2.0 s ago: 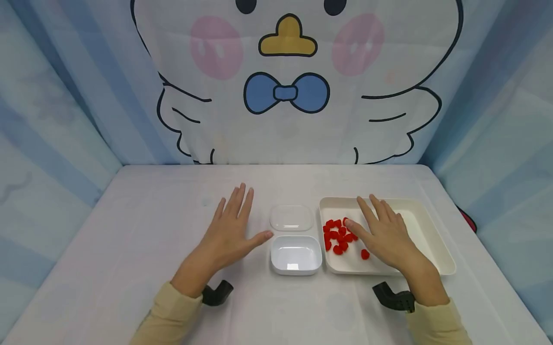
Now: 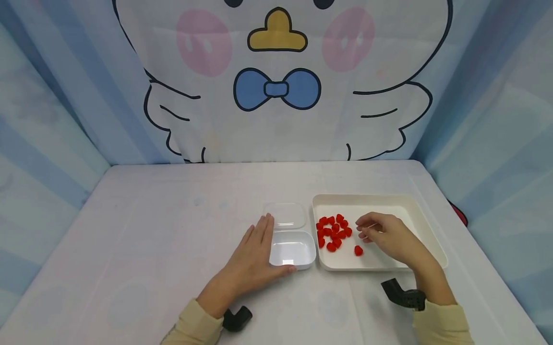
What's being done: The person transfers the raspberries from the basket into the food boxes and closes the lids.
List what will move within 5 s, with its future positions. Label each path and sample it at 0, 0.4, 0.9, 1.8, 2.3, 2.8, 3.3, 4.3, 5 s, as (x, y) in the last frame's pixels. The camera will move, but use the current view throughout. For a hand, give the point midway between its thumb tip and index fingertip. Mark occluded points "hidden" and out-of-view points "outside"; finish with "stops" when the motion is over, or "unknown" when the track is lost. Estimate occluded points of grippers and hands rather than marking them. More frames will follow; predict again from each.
red raspberry: (358, 250) (358, 250) (356, 250) (358, 244) (351, 226) (340, 217) (330, 217) (298, 233) (288, 244)
right hand: (359, 228) (357, 236) (352, 247) (355, 239) (353, 224) (342, 213) (332, 212) (300, 231) (288, 243)

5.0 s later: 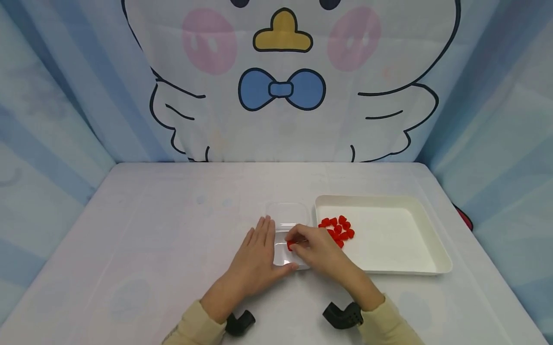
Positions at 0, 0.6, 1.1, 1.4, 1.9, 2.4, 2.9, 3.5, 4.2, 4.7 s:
right hand: (290, 243) (290, 243) (301, 233) (316, 223) (336, 212) (349, 211) (352, 214) (346, 218) stops

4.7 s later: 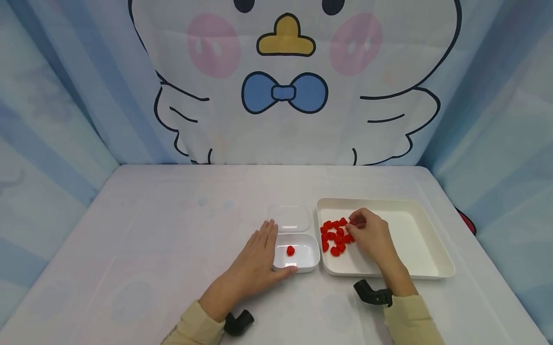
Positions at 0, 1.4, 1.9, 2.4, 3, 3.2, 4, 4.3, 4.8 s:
red raspberry: (348, 227) (337, 219) (326, 221) (308, 235) (297, 245) (296, 246) (309, 260) stops
right hand: (350, 222) (337, 215) (326, 220) (308, 232) (296, 243) (294, 245) (299, 237) (313, 228) (336, 215)

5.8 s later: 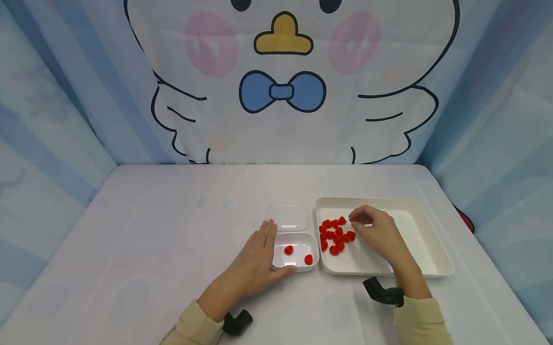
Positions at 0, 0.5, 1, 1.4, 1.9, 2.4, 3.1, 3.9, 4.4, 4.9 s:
red raspberry: (352, 236) (352, 236) (350, 236) (350, 235) (353, 231) (351, 232) (349, 226) (329, 223) (316, 230) (299, 240)
right hand: (352, 218) (351, 227) (349, 230) (349, 230) (352, 226) (350, 225) (349, 221) (333, 218) (316, 226) (301, 238)

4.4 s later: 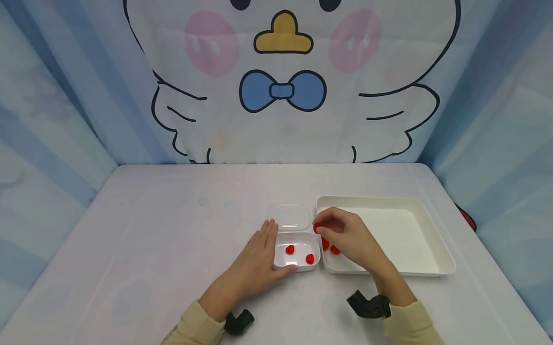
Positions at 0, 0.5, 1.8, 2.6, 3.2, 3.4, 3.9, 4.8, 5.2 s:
red raspberry: (317, 229) (300, 240) (298, 261) stops
right hand: (317, 225) (302, 238) (303, 236) (336, 213) (348, 212) (347, 214) (345, 215) stops

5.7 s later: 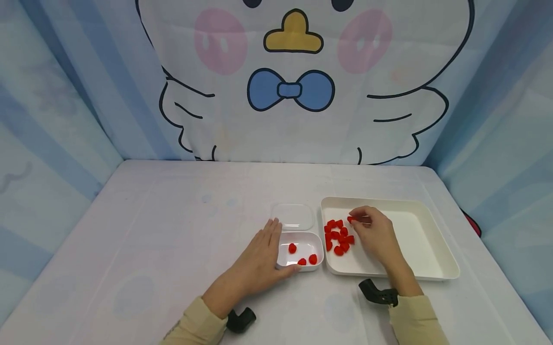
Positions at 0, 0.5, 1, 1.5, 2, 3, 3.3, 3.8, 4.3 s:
red raspberry: (351, 218) (350, 214) (344, 214) (337, 215) (322, 223) (304, 236) (302, 238) (300, 254) (300, 254)
right hand: (353, 217) (352, 211) (347, 210) (339, 212) (325, 220) (305, 234) (303, 235) (297, 244) (312, 230)

